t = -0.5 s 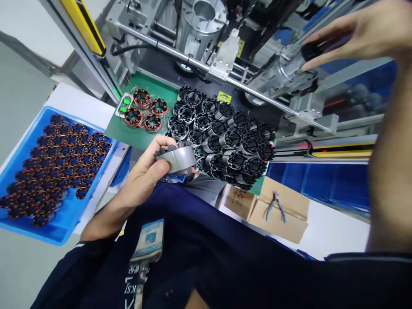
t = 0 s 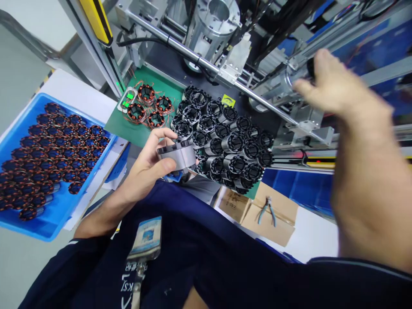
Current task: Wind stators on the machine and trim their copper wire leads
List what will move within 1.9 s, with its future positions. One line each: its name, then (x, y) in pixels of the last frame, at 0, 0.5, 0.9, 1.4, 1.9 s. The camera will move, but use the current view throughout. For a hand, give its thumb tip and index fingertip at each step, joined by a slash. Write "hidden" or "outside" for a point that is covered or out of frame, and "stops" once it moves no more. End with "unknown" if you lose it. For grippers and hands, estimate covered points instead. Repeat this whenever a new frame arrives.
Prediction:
bare steel stator with black insulator: (313, 67) (304, 70) stops
bare steel stator with black insulator: (178, 157) (185, 166) (187, 169) outside outside
left hand: (177, 159)/(175, 138) (182, 175)/(182, 128) (179, 185)/(182, 135) (114, 108)/(103, 103) (119, 110)/(111, 108)
right hand: (282, 89)/(316, 48) (220, 148)/(208, 138) (183, 198)/(179, 175) (206, 11)/outside (208, 23)/outside

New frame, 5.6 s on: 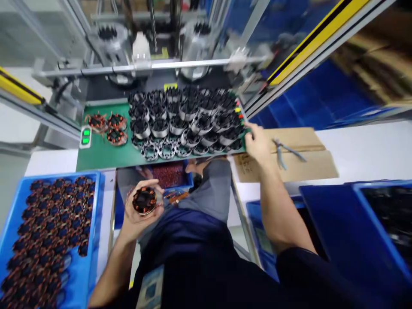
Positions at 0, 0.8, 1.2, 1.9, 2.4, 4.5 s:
copper-wound stator: (144, 201) (160, 200) (167, 200) (173, 197) (172, 197) (177, 211)
right hand: (247, 135)/(242, 125) (200, 221)/(191, 217) (185, 248)/(173, 225) (185, 211)/(191, 210) (190, 218)/(190, 212) unknown

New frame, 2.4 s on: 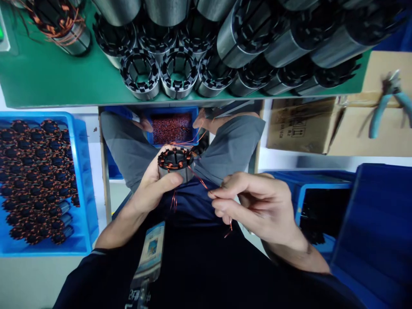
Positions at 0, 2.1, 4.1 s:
copper-wound stator: (176, 164) (185, 186) (201, 194)
left hand: (176, 176)/(184, 154) (213, 202)/(198, 171) (221, 204)/(214, 192)

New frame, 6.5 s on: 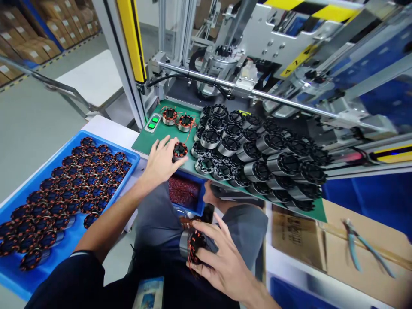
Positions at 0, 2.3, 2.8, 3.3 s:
copper-wound stator: (193, 246) (216, 223) (217, 209) (220, 227)
right hand: (180, 223)/(183, 208) (253, 262)/(246, 263) (235, 285)/(230, 280) (235, 247)/(234, 243)

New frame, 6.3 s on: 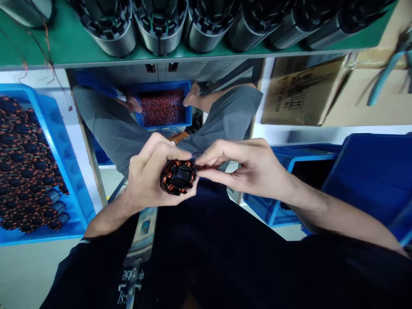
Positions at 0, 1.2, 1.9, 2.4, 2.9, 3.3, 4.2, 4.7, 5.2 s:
copper-wound stator: (178, 177) (198, 156) (197, 166) (192, 174) (190, 172) (119, 164) outside stops
left hand: (197, 175)/(191, 160) (155, 159)/(180, 194) (213, 180)/(210, 159) (210, 192)/(204, 181) (195, 177)/(198, 170) (142, 168)/(118, 146) outside unknown
right hand: (191, 178)/(189, 171) (209, 172)/(222, 179) (239, 166)/(242, 167) (221, 182)/(230, 187) (209, 191)/(232, 181) (226, 135)/(247, 151) (106, 225)/(127, 195) (149, 193)/(147, 181) outside

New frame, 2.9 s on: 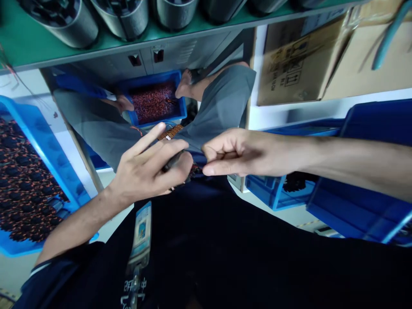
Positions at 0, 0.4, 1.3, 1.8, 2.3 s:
copper-wound stator: (181, 167) (105, 168) outside stops
left hand: (187, 172)/(189, 164) (130, 169)/(99, 148) outside unknown
right hand: (198, 186)/(226, 171) (216, 123)/(242, 137) (95, 233)/(115, 200) (141, 194)/(138, 182) outside

